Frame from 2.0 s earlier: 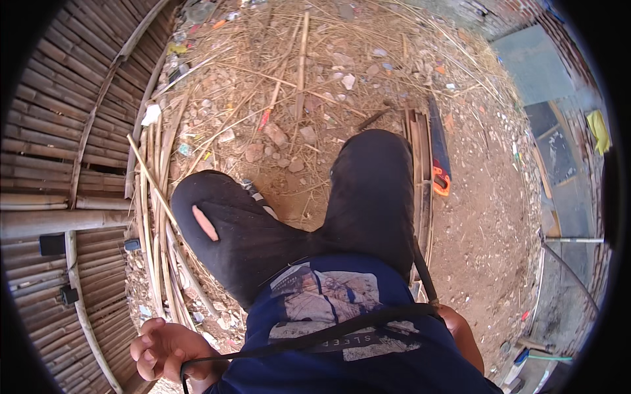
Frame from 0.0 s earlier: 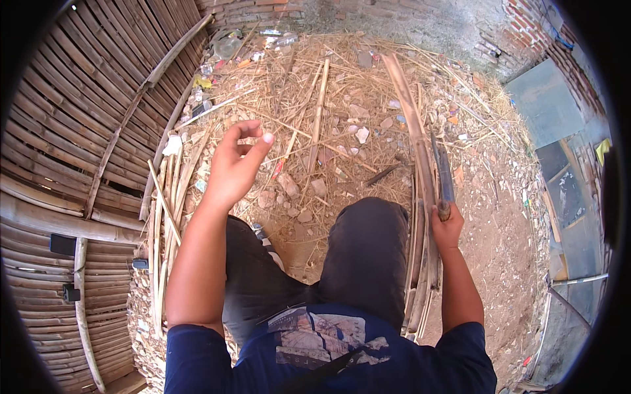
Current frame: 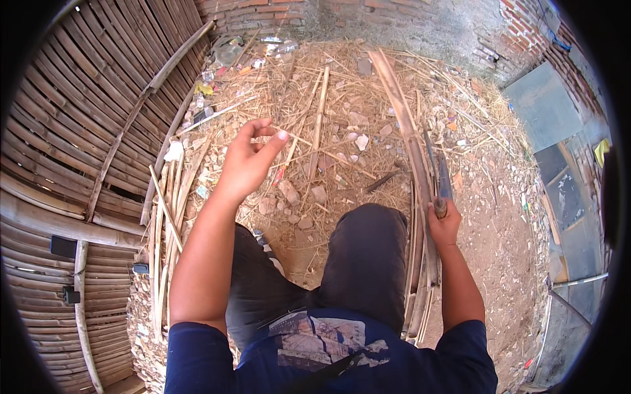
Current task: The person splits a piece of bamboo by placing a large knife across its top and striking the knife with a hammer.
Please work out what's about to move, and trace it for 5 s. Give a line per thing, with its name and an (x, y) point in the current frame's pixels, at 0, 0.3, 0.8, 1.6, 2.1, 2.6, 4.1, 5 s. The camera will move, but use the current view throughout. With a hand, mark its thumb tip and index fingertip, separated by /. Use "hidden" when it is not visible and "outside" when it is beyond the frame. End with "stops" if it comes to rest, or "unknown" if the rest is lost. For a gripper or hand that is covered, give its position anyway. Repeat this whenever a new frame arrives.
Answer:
split bamboo piece: (418, 163) (346, 99) (235, 83) (243, 128) (235, 143) (228, 147) (188, 166) (208, 169)
large knife with wooden handle: (434, 175) (378, 137) (357, 85) (236, 47) (216, 77) (210, 84) (165, 136) (152, 146)
left hand: (286, 133)/(271, 124) (303, 56)/(299, 73) (220, 59)/(213, 61) (245, 135)/(232, 126) (237, 144)/(227, 130) (225, 145)/(217, 137) (197, 234)/(163, 198) (160, 219)/(135, 207)
right hand: (432, 206)/(437, 201) (391, 165)/(395, 155) (368, 135)/(377, 125) (251, 99)/(267, 109) (226, 122)/(244, 133) (223, 132)/(237, 140) (173, 203)/(203, 131) (188, 166)/(203, 144)

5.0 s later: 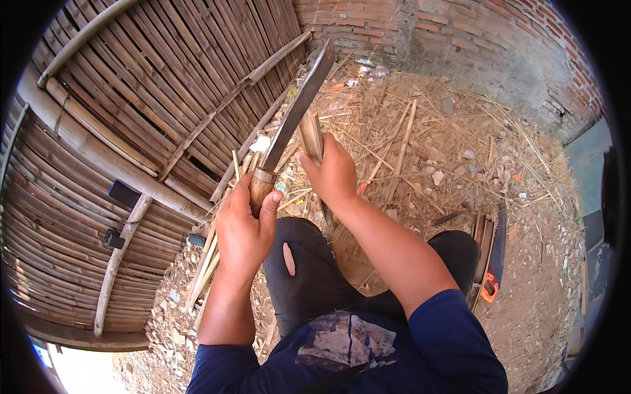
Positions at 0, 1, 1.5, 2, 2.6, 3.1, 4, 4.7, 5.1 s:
split bamboo piece: (318, 165) (284, 188) (297, 173) (324, 164) (308, 179) (305, 177) (308, 180) (305, 184) (302, 182)
large knife with wooden handle: (288, 128) (186, 128) (216, 133) (293, 121) (278, 125) (279, 127) (283, 129) (277, 133) (274, 134)
hammer: (447, 217) (454, 216) (460, 222) (501, 186) (445, 23) (351, 1) (377, 10) (345, 99) (394, 5)
left hand: (278, 192)/(251, 176) (192, 192)/(177, 187) (219, 195)/(206, 195) (269, 187)/(245, 174) (264, 179)/(238, 186) (262, 182)/(237, 183) (264, 187)/(238, 186) (262, 187)/(236, 191) (260, 188)/(234, 195)
right hand: (301, 158)/(318, 143) (435, 226)/(441, 220) (449, 231)/(449, 232) (495, 210)/(491, 214) (470, 88)/(462, 87) (411, 59)/(421, 77) (420, 65)/(426, 82) (396, 110)/(410, 124) (410, 73)/(418, 94)

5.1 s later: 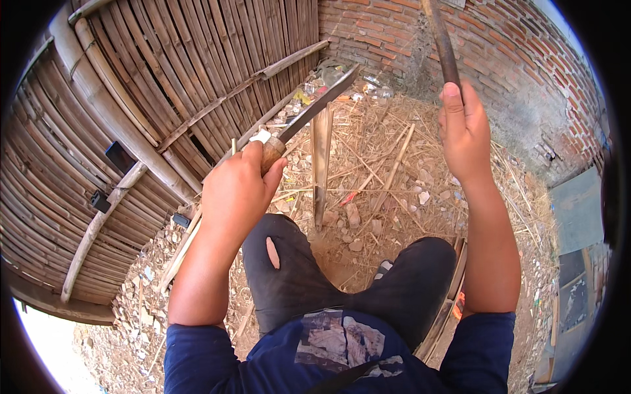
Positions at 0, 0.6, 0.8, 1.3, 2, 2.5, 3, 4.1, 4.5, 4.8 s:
split bamboo piece: (320, 165) (321, 166) (319, 166) (315, 167) (319, 167) (316, 168) (316, 167) (311, 157) (323, 139) (328, 146)
large knife with wooden handle: (305, 118) (307, 120) (303, 122) (298, 125) (304, 133) (301, 136) (302, 139) (293, 129) (301, 113) (317, 120)
hammer: (444, 44) (384, 102) (385, 90) (381, 102) (425, 72) (426, 70) (424, 75) (412, 121) (426, 143) (424, 154)
left hand: (281, 163)/(254, 166) (280, 165)/(254, 162) (279, 166)/(252, 162) (263, 172)/(244, 167) (263, 178)/(252, 171) (263, 179)/(251, 175) (264, 182)/(253, 176) (256, 166)/(245, 161) (267, 151)/(255, 143) (282, 157)/(273, 138)
right hand: (430, 92)/(431, 110) (401, 119)/(411, 135) (407, 110)/(415, 129) (397, 121)/(407, 138) (423, 116)/(423, 135) (429, 113)/(425, 134) (428, 117)/(421, 137) (422, 151)/(417, 168) (431, 170)/(423, 184) (429, 178)/(420, 191)

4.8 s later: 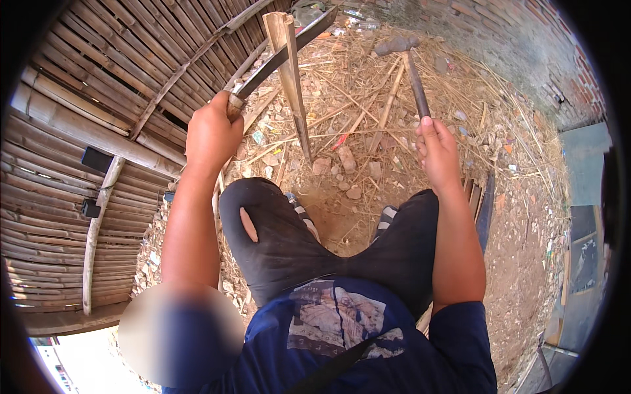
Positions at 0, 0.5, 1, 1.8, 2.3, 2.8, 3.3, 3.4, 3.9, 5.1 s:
split bamboo piece: (293, 91) (299, 81) (310, 84) (309, 88) (316, 87) (316, 86) (311, 86) (309, 87) (306, 85) (299, 84)
large knife with wooden handle: (273, 63) (279, 59) (292, 68) (286, 67) (292, 70) (297, 77) (293, 81) (289, 82) (284, 81) (279, 85)
hammer: (417, 87) (437, 105) (434, 42) (378, 64) (375, 66) (357, 77) (356, 79) (357, 77) (355, 74) (347, 75)
left hand: (238, 115)/(225, 96) (241, 107)/(230, 89) (238, 117)/(233, 106) (231, 116)/(227, 100) (241, 116)/(238, 104) (244, 119)/(241, 108) (237, 125)/(235, 113) stops
right hand: (426, 117)/(416, 133) (443, 137)/(435, 153) (447, 87)/(444, 87) (393, 92)/(396, 93) (399, 91)/(394, 94) (381, 103)/(382, 103) (377, 102)/(379, 101) (378, 100)/(379, 99) (377, 100)/(376, 97) (369, 101)/(370, 102)

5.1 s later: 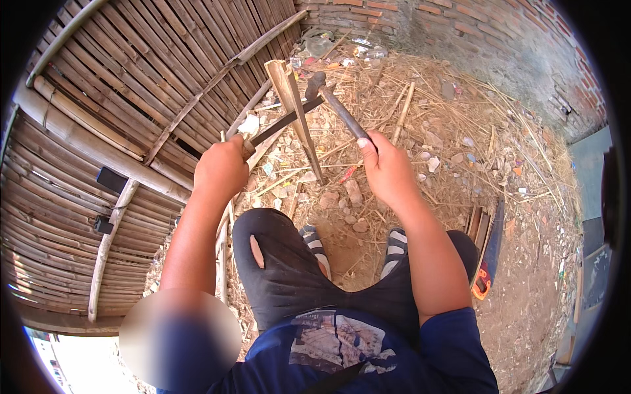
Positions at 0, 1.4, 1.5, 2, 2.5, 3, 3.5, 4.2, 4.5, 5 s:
split bamboo piece: (300, 122) (299, 113) (298, 112) (315, 107) (309, 106) (307, 106) (304, 106) (306, 106) stops
large knife with wooden handle: (281, 124) (284, 110) (285, 107) (304, 115) (296, 116) (296, 115) (295, 116) (294, 117) (298, 122) (298, 122)
hammer: (344, 114) (358, 130) (363, 114) (365, 81) (354, 98) (355, 98) (360, 91) (396, 62) (349, 110) (343, 117)
left hand: (238, 162)/(237, 152) (263, 148)/(246, 142) (265, 145)/(247, 141) (278, 146)/(263, 145) (275, 147)/(259, 145) stops
right hand: (364, 139)/(368, 139) (379, 143)/(385, 154) (383, 134)/(387, 144) (383, 102)/(387, 96) (371, 120)/(376, 112) (374, 122)/(378, 110) (376, 117)/(381, 113) (386, 104)/(386, 101) (364, 127)/(369, 127) (358, 138)/(365, 139)

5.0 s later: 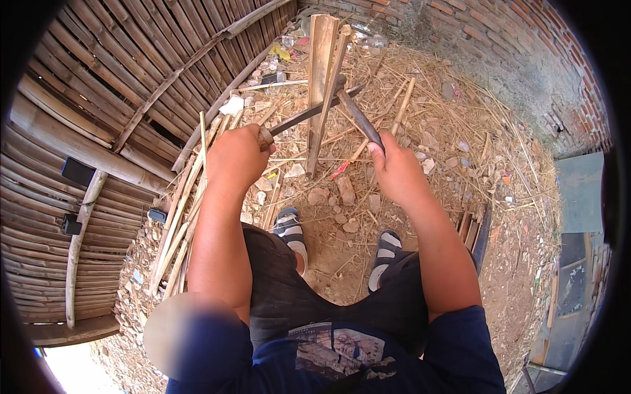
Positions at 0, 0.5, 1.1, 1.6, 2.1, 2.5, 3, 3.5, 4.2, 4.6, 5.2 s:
split bamboo piece: (318, 98) (313, 95) (302, 94) (298, 93) (296, 93) (301, 91) (304, 93) (302, 92) (309, 97) (305, 94) (301, 94)
large knife with wooden handle: (303, 116) (296, 113) (287, 109) (286, 110) (283, 110) (288, 112) (290, 114) (289, 115) (294, 116) (293, 116) (289, 117)
hammer: (359, 116) (366, 112) (358, 115) (420, 68) (395, 75) (368, 92) (367, 93) (356, 99) (423, 74) (405, 70) (428, 62)
right hand: (375, 144)/(380, 144) (377, 145)/(384, 141) (368, 148)/(375, 146) (416, 107)/(405, 104) (404, 111)/(396, 114) (387, 118)/(384, 128) (386, 119)/(384, 124) (379, 123)/(379, 128) (402, 115)/(398, 120) (409, 109)/(400, 121) (415, 103)/(405, 113)

